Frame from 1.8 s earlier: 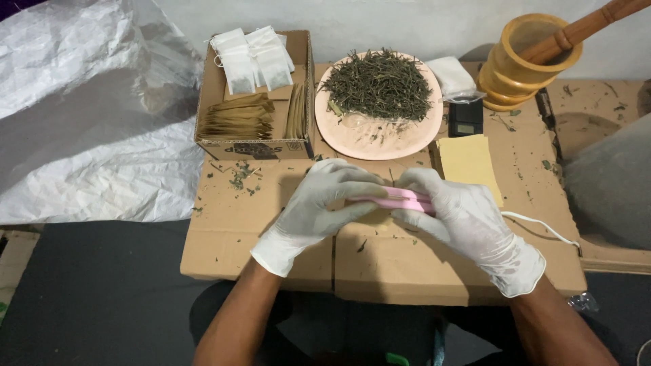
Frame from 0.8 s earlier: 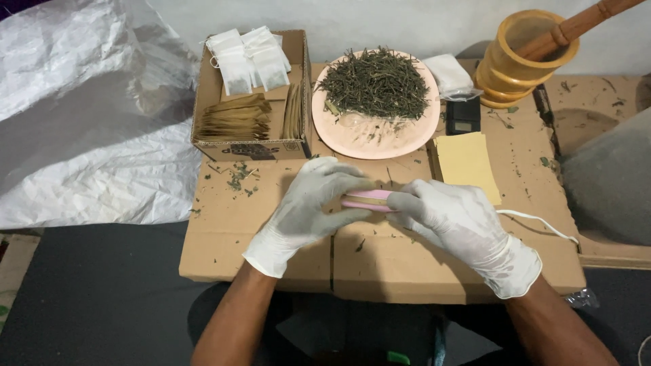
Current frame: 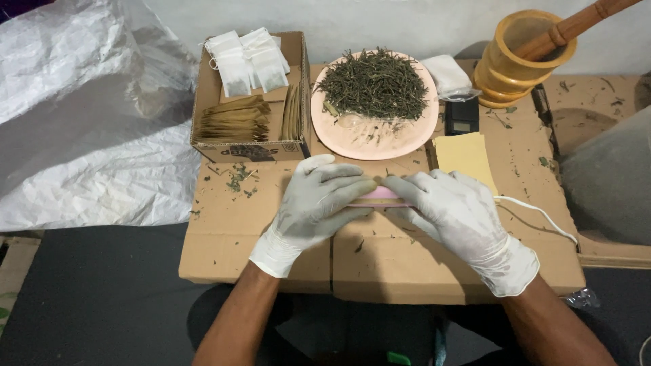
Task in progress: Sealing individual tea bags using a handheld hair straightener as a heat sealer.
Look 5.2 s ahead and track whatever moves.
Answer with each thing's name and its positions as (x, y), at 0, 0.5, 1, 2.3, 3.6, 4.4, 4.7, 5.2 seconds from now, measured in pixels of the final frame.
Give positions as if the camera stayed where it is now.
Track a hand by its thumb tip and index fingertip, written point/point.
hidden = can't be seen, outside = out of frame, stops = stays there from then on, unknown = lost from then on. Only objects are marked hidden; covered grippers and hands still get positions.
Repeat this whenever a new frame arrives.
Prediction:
pink hair straightener: (403, 198) (398, 195) (413, 185) (474, 164) (533, 175) stops
brown paper pouch: (376, 206) (372, 204) (376, 199) (358, 182) (275, 91) (284, 110) (285, 106) hidden
left hand: (374, 208)/(377, 184) (366, 207)/(362, 165) (358, 193)/(368, 177) (336, 177)/(351, 170) (265, 92)/(263, 103) (280, 109)/(278, 118) (281, 104)/(272, 117) (315, 69)/(286, 78)
right hand: (396, 208)/(388, 182) (400, 205)/(389, 182) (410, 196)/(402, 174) (464, 176)/(461, 133) (511, 174)/(537, 165) (511, 174)/(538, 175) stops

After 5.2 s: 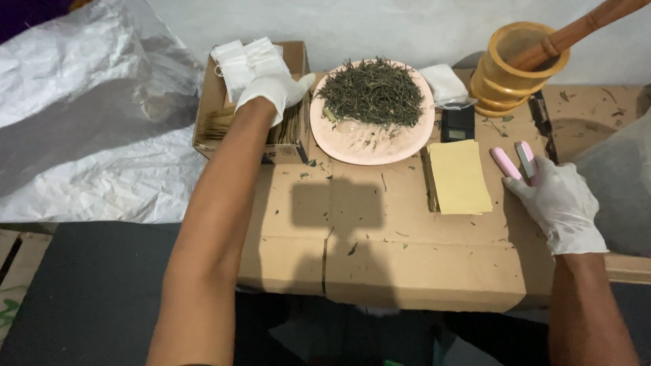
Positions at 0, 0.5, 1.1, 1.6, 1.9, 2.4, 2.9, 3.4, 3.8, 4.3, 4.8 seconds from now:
left hand: (316, 74)/(289, 83) (325, 96)/(284, 95) (319, 88)/(287, 97) (306, 67)/(278, 72) (332, 111)/(334, 102) (345, 199)/(336, 197) (341, 196)/(332, 197) (336, 187)/(318, 202) (332, 188)/(325, 199) (260, 143)/(266, 131) (272, 79)/(257, 78)
right hand: (507, 179)/(534, 179) (507, 180)/(534, 182) (507, 179)/(535, 184) (503, 178)/(535, 175) (507, 152)/(542, 137) (375, 205)/(369, 193) (371, 202)/(370, 197) (371, 202)/(368, 195) stops

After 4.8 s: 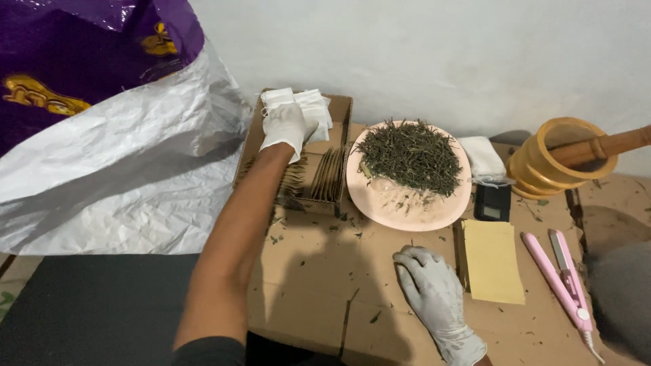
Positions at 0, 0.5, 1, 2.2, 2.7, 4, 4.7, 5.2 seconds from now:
pink hair straightener: (561, 278) (561, 278) (561, 278) (561, 278) (561, 278) (578, 296) (463, 281) (459, 284)
white tea bag: (282, 110) (278, 109) (286, 111) (399, 285) (402, 285) (397, 274) (417, 280) (423, 285)
left hand: (311, 126)/(296, 122) (304, 128)/(292, 124) (315, 121)/(303, 127) (388, 296)/(383, 263) (395, 285)/(388, 244) (386, 280)/(390, 248) (412, 280)/(419, 248) (417, 284)/(428, 253)
right hand: (400, 268)/(396, 258) (401, 268)/(396, 258) (402, 269)/(397, 260) (403, 264)/(404, 268) (413, 269)/(412, 265) (571, 311)/(568, 284) (464, 300)/(454, 260) (440, 293)/(431, 259)

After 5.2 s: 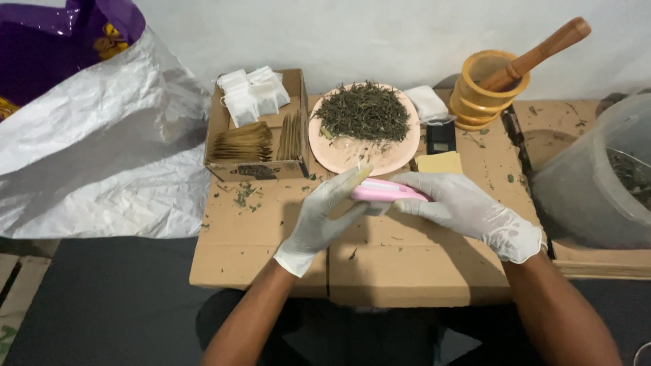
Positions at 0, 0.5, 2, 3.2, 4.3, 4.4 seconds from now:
pink hair straightener: (405, 194) (401, 211) (389, 209) (393, 184) (388, 188) (387, 189)
white tea bag: (375, 201) (372, 219) (364, 216) (373, 192) (369, 199) (368, 199)
left hand: (373, 205)/(372, 170) (371, 217)/(367, 184) (361, 214)/(355, 186) (374, 194)/(366, 161) (366, 197)/(356, 164) (365, 198)/(356, 165)
right hand: (389, 204)/(383, 183) (389, 216)/(382, 198) (382, 214)/(375, 194) (388, 197)/(383, 177) (382, 198)/(377, 180) (382, 199)/(378, 181)

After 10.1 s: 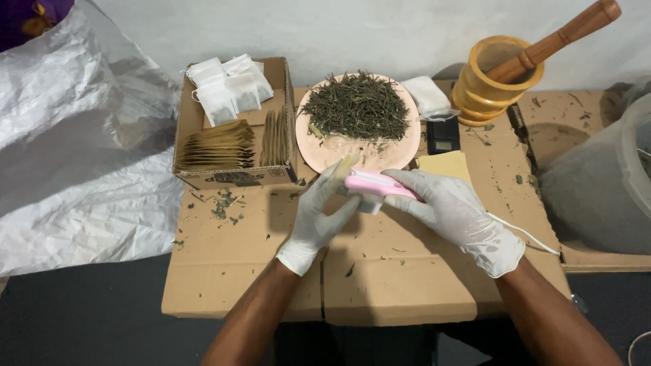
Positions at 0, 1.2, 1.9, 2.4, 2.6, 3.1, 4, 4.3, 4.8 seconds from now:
pink hair straightener: (394, 189) (510, 195) (499, 196) stops
white tea bag: (368, 200) (352, 184) (351, 184) (351, 185) (351, 184) (351, 184) (361, 190) (368, 194) (375, 201)
brown paper pouch: (446, 169) (446, 169) (446, 169) (446, 169) (446, 169) (447, 194) (466, 153) (410, 173) (373, 204)
left hand: (361, 198)/(352, 161) (344, 189)/(333, 153) (343, 190)/(330, 154) (343, 190)/(330, 154) (343, 190)/(331, 154) (344, 188)/(333, 152) (351, 195)/(349, 176) (358, 202)/(351, 167) (366, 206)/(361, 171)
right hand: (388, 200)/(384, 175) (494, 196)/(516, 179) (486, 196)/(513, 200) (503, 184)/(510, 162) (451, 234)/(458, 177) (461, 226)/(453, 210) (497, 157)/(496, 158) (429, 170)/(425, 172) (379, 194)/(375, 198)

